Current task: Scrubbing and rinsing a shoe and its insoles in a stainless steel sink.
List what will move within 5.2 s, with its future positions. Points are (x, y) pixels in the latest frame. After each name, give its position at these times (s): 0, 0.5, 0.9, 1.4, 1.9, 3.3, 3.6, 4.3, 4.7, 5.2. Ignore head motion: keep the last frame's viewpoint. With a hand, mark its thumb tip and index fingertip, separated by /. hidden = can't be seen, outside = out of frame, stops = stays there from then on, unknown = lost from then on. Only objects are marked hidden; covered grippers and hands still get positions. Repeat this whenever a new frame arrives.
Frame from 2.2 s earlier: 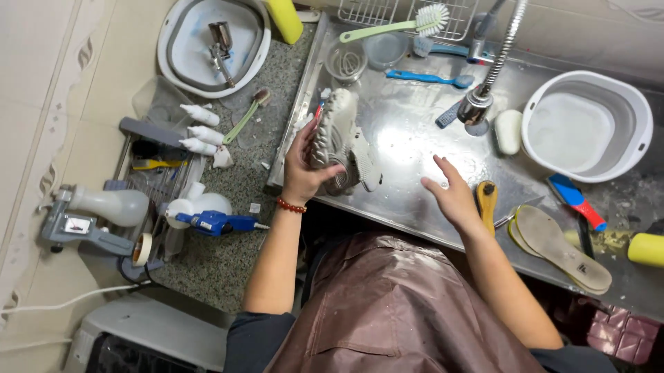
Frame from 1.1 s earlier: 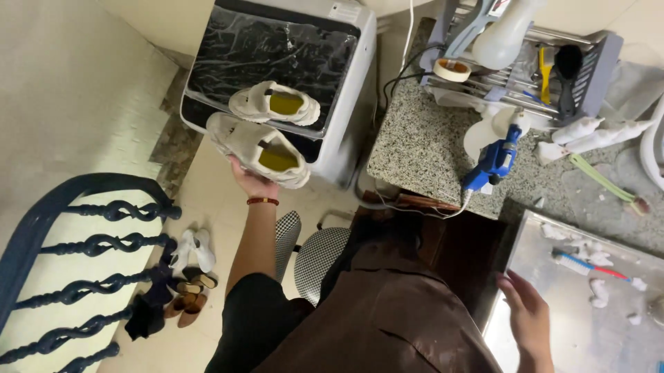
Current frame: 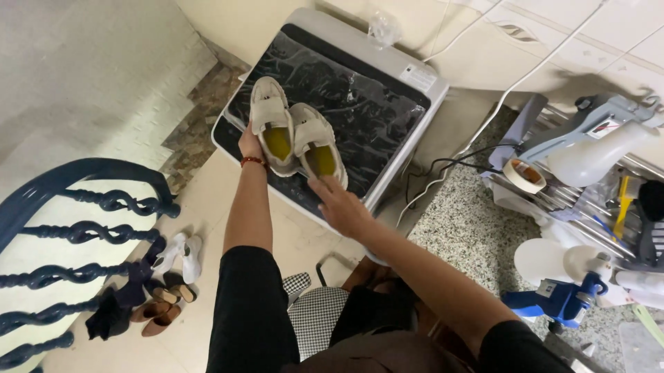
beige loafer shoe: (272, 124) (304, 117) hidden hidden hidden hidden hidden hidden hidden hidden
beige loafer shoe: (317, 147) (346, 157) hidden hidden hidden hidden hidden hidden hidden hidden
left hand: (250, 119)/(259, 124) (262, 129)/(262, 130) outside outside outside outside outside outside outside outside
right hand: (321, 208)/(312, 179) outside/(456, 368) outside outside outside outside outside outside outside outside

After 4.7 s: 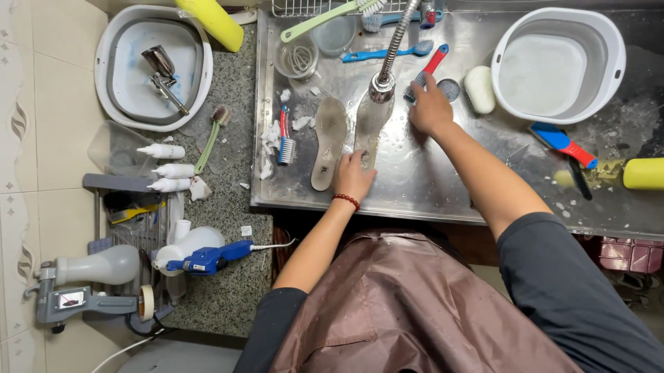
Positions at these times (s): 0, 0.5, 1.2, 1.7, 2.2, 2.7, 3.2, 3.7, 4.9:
grey-beige insole: (369, 126) (378, 121) (384, 125) (369, 145) (368, 163) (380, 149) (401, 148) stops
grey-beige insole: (328, 143) (328, 143) (328, 143) (328, 143) (328, 143) (328, 143) (328, 143) (337, 139) (405, 128)
yellow cleaner bottle with green flip cap: (645, 174) (645, 174) (645, 174) (645, 174) (645, 174) (645, 174) (645, 174) outside outside
left hand: (372, 167)/(361, 149) (373, 136)/(370, 126) (368, 161)/(372, 131) (356, 184)/(356, 156) (351, 199)/(353, 172) (370, 151)/(366, 151) (374, 95)/(373, 99) (341, 149)/(314, 127) (375, 105)/(375, 96)
right hand: (409, 109)/(412, 80) (396, 145)/(396, 137) (382, 143)/(378, 132) (370, 138)/(370, 143) (400, 111)/(393, 119) (402, 127)/(399, 123) (480, 160)/(483, 172) outside (638, 205)/outside

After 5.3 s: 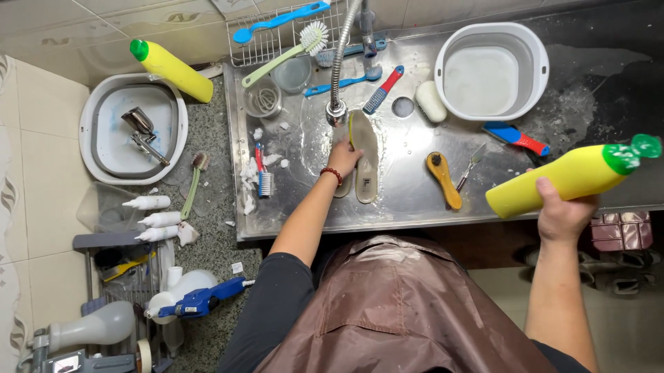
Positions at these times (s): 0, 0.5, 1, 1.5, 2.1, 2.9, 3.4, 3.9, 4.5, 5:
grey-beige insole: (341, 161) (326, 143) (332, 163) (334, 160) (334, 163) (335, 157) (328, 160) stops
grey-beige insole: (364, 155) (381, 150) stops
yellow cleaner bottle with green flip cap: (560, 180) (538, 181) (544, 189) (547, 189) (538, 185) (530, 181) (533, 179) (534, 177) (527, 180) (490, 171)
left hand: (360, 146)/(357, 138) (335, 156)/(333, 142) (346, 123)/(334, 120) (348, 117)/(344, 115) (354, 135)/(351, 129) (337, 139)/(333, 133) (345, 138)/(349, 144) (326, 111)/(332, 111) (356, 144)/(360, 123) (345, 141)/(348, 117)
right hand: (542, 177)/(567, 161) (520, 180)/(538, 168) (523, 191)/(545, 178) (521, 195)/(540, 184) (515, 194)/(535, 179) (509, 192)/(527, 182) (510, 193)/(530, 182) (510, 190)/(530, 178) (504, 190)/(522, 178) (469, 189)/(477, 169)

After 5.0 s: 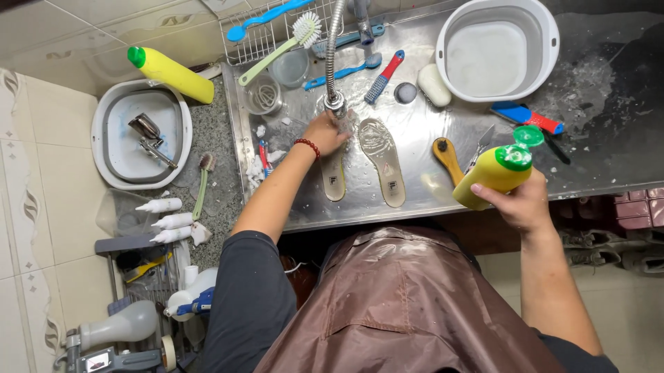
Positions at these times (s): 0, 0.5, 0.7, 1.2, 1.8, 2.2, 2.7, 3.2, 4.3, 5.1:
grey-beige insole: (332, 161) (332, 161) (332, 161) (314, 150) (317, 149) (317, 149) (317, 149) (317, 149) (342, 141) (356, 143)
grey-beige insole: (383, 162) (383, 162) (380, 164) (359, 171) (359, 171) (366, 168) (365, 152) (363, 155) (375, 163) (375, 163)
yellow cleaner bottle with green flip cap: (493, 176) (484, 174) (486, 173) (499, 181) (528, 179) (490, 161) (467, 185) (420, 169) (421, 158) (410, 139)
left hand: (348, 138)/(351, 113) (355, 144)/(350, 138) (380, 186)/(388, 166) (361, 117)/(353, 118) (396, 89)/(391, 44) (354, 200)/(340, 185) (350, 166)/(350, 163) (341, 197)/(336, 186) (323, 183)/(325, 167) (330, 189)/(325, 175)
right hand: (475, 188)/(484, 166) (467, 185)/(478, 162) (469, 186)/(479, 162) (483, 188)/(495, 169) (514, 179)/(532, 156) (478, 160)/(490, 138) (449, 179)/(465, 160) (404, 172)/(396, 163) (408, 171)/(400, 147) (399, 144)/(399, 136)

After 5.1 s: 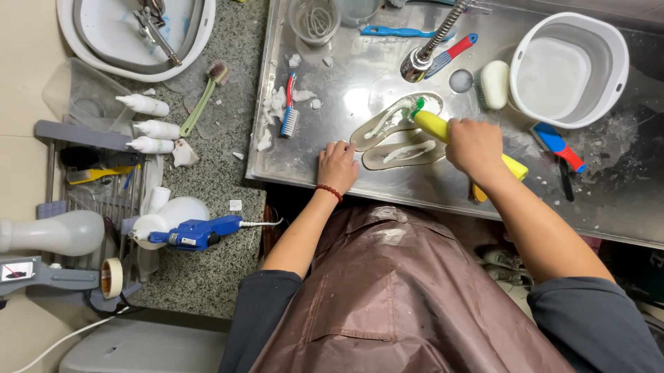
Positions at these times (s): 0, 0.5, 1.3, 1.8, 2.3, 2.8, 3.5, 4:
grey-beige insole: (392, 121) (392, 121) (397, 127) (364, 126) (340, 119) (315, 114) (307, 118) (307, 118)
grey-beige insole: (405, 153) (405, 153) (405, 153) (403, 151) (404, 150) (380, 150) (380, 133) (376, 131)
yellow cleaner bottle with green flip cap: (467, 143) (545, 176) (593, 185) stops
white oval scrubbing sponge: (495, 85) (495, 85) (495, 85) (495, 85) (495, 85) (495, 85) (458, 93) (373, 130)
left hand: (355, 163)/(355, 146) (364, 166)/(359, 143) (375, 179)/(379, 165) (330, 161)/(335, 150) (311, 154)/(313, 133) (305, 165)/(302, 145) (356, 174)/(350, 153) (358, 172)/(350, 153)
right hand: (453, 145)/(455, 136) (531, 177)/(563, 166) (501, 189)/(514, 189) (418, 166)/(426, 149) (419, 167)/(427, 151) (428, 133)/(442, 110) (441, 109)/(464, 78) (380, 141)/(377, 112)

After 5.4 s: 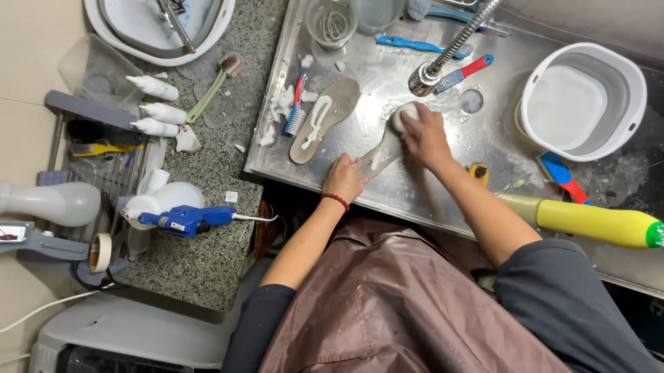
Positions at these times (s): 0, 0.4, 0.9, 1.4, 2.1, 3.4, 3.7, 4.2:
white oval scrubbing sponge: (406, 117) (420, 125) (406, 128) (423, 113) (411, 116) (411, 116) (410, 115) (410, 123)
left hand: (364, 180)/(358, 159) (389, 179)/(395, 149) (393, 194)/(397, 154) (396, 194)/(396, 156) stops
right hand: (412, 129)/(412, 102) (417, 139)/(429, 108) (402, 135)/(413, 108) (411, 131)/(416, 108) (404, 133)/(402, 114) (398, 134)/(396, 115) (399, 135)/(397, 116) (402, 142)/(397, 125)

